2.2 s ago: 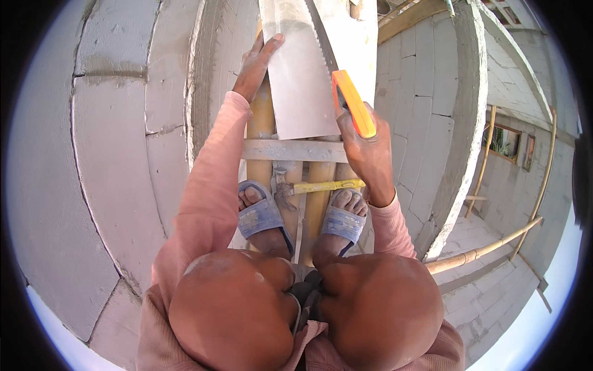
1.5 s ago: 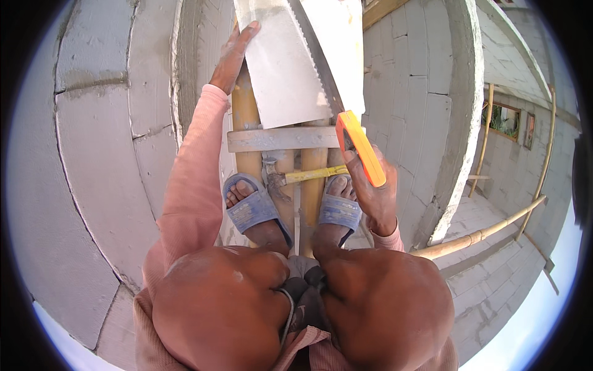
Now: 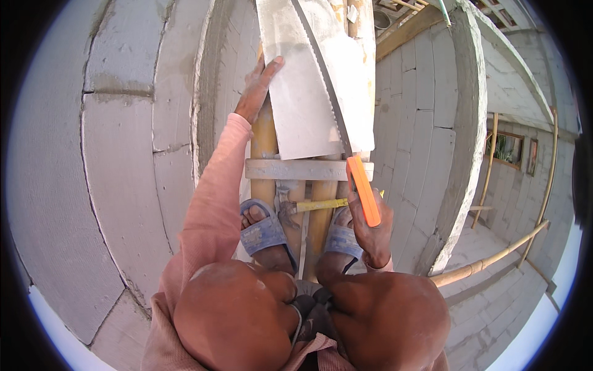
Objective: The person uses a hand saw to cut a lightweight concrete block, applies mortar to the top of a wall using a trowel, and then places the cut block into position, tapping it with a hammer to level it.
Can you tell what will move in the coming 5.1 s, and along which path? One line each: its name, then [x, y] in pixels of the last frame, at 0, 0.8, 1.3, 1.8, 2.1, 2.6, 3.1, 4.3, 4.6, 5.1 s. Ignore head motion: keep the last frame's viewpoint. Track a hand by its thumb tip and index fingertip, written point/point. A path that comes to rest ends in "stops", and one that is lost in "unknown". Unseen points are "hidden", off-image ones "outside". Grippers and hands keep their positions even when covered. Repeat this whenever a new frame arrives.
hand saw with orange handle: [338, 116] [336, 94] [336, 116] [346, 141] [351, 79] [322, 59] [314, 42] [333, 90] [324, 54] [338, 113]
white lightweight concrete block: [315, 72] [316, 71] [313, 80] [314, 73] [314, 67] [309, 71] [309, 72] [316, 73] [315, 80] [316, 85]
left hand: [283, 62]/[263, 62] [286, 60]/[274, 53] [278, 64]/[273, 61] [281, 63]/[267, 58] [281, 59]/[267, 54] [282, 60]/[261, 47] [285, 59]/[264, 46] [281, 56]/[265, 44] [285, 59]/[272, 47] [282, 58]/[265, 50]
right hand: [351, 196]/[357, 199] [352, 165]/[356, 168] [353, 190]/[351, 189] [357, 222]/[361, 222] [368, 163]/[374, 166] [327, 93]/[337, 100] [325, 77]/[334, 80] [345, 149]/[350, 152] [332, 99]/[341, 102] [345, 174]/[353, 178]

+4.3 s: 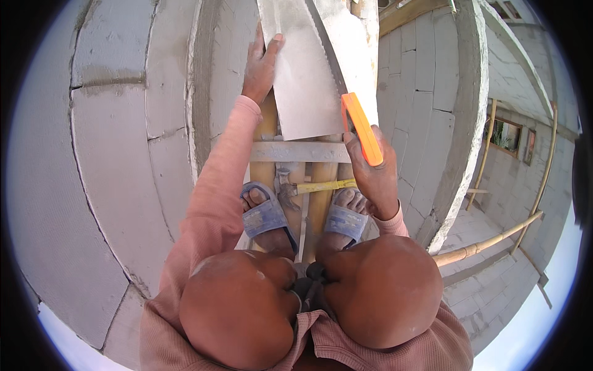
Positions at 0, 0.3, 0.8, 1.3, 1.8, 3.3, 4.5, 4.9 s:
hand saw with orange handle: [337, 74] [328, 37] [340, 97] [351, 121] [324, 26] [324, 59] [335, 64] [341, 76]
white lightweight concrete block: [317, 56] [316, 62] [318, 68] [320, 53] [315, 51] [308, 55] [315, 49] [317, 48]
right hand: [349, 135]/[353, 138] [336, 84]/[345, 87] [348, 160]/[355, 164] [359, 194]/[362, 195] [335, 65]/[343, 70] [341, 114]/[348, 118] [355, 136]/[359, 140] [359, 143]/[358, 142]

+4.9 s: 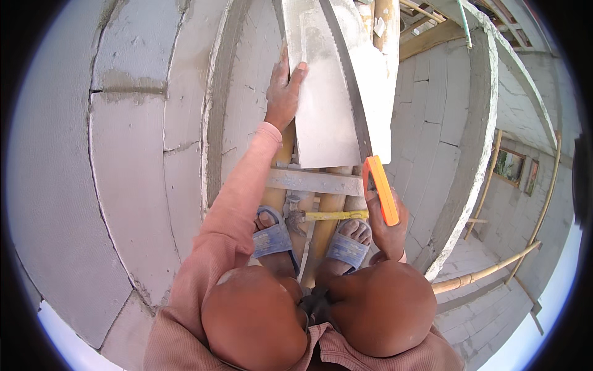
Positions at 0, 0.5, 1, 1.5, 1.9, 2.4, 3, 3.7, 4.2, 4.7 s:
hand saw with orange handle: [358, 111] [364, 130] [366, 121] [363, 119] [343, 61] [337, 50] [359, 107] [362, 110] [367, 133] [370, 145]
white lightweight concrete block: [335, 78] [342, 81] [344, 79] [342, 76] [329, 73] [323, 71] [333, 76] [339, 82] [343, 86] [342, 78]
right hand: [368, 178]/[367, 177] [370, 193]/[370, 192] [372, 183]/[373, 182] [370, 191]/[370, 188] [352, 123]/[364, 104] [355, 100]/[373, 92] [370, 170]/[380, 163] [374, 181]/[382, 175] [376, 213]/[382, 206] [377, 224]/[383, 221]

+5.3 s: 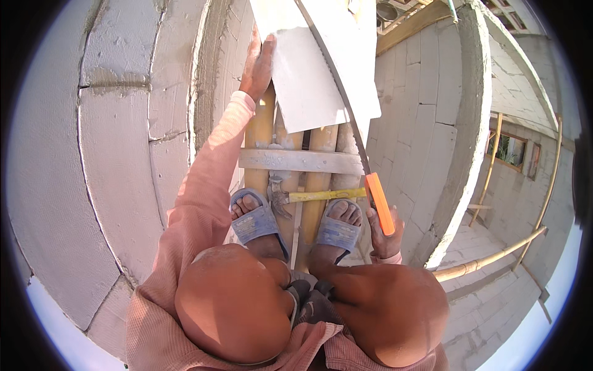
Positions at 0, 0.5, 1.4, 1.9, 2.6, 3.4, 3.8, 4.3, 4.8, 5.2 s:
hand saw with orange handle: [353, 125] [357, 128] [343, 50] [312, 15] [321, 40] [332, 38] [360, 78] [365, 120] [340, 108] [344, 126]
white lightweight concrete block: [317, 51] [319, 52] [315, 45] [312, 52] [315, 46] [329, 55] [337, 55] [318, 51] [298, 47] [309, 66]
left hand: [275, 38]/[264, 29] [272, 40]/[264, 28] outside/[258, 8] [270, 5]/[265, 13] [270, 4]/[253, 5] [270, 32]/[258, 16] [296, 5]/[274, 5] unknown
right hand: [370, 212]/[376, 214] [371, 219]/[378, 222] [371, 123]/[379, 124] [327, 61]/[343, 65] [342, 96]/[349, 93] [342, 81]/[354, 87] [381, 146]/[386, 147] [390, 192]/[391, 191] [361, 217]/[369, 214] [356, 237]/[364, 233]

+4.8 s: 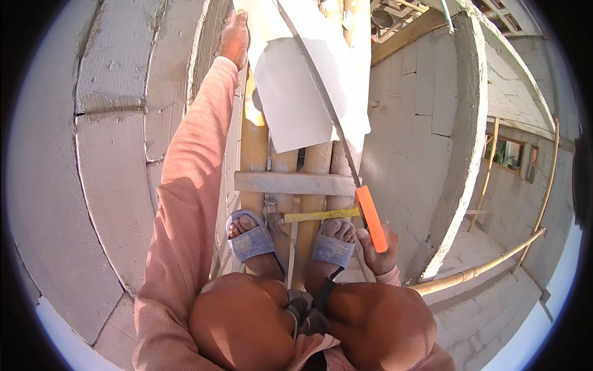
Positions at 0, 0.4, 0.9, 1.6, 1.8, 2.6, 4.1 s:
hand saw with orange handle: [338, 128] [342, 144] [288, 57] [311, 90] [288, 50] [302, 74] [335, 110]
white lightweight concrete block: [298, 65] [308, 84] [293, 75] [300, 70] [300, 74] [298, 74] [309, 82]
left hand: [258, 14]/[250, 16] [232, 31]/[230, 41] [245, 24]/[232, 44] [253, 22]/[236, 38] [254, 25]/[235, 41] [253, 27]/[233, 41] [257, 15]/[234, 32]
right hand: [357, 233]/[365, 229] [352, 251]/[360, 247] [307, 108]/[324, 110] [342, 159]/[351, 160] [308, 97]/[323, 107] [338, 138]/[344, 140] [357, 180]/[362, 181]

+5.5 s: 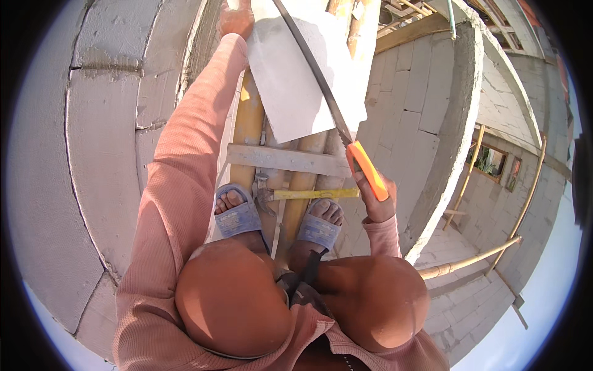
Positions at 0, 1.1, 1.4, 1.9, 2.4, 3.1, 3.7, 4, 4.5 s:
hand saw with orange handle: [332, 104] [328, 108] [325, 87] [329, 96] [315, 72] [304, 59] [284, 34] outside outside
white lightweight concrete block: [296, 56] [288, 46] [293, 43] [291, 40] [293, 43] [287, 38] [276, 41] [284, 36] [287, 44]
left hand: outside/[241, 3] outside outside outside outside/[232, 0] outside/[223, 5] outside/[220, 1] outside/[233, 2] outside/[234, 2]
right hand: [353, 178]/[354, 177] [357, 193]/[358, 192] [358, 171]/[360, 174] [360, 187]/[361, 188] [340, 157]/[343, 158] [330, 139]/[338, 134] [310, 99]/[326, 90] [295, 28]/[318, 22] [301, 25]/[322, 22]

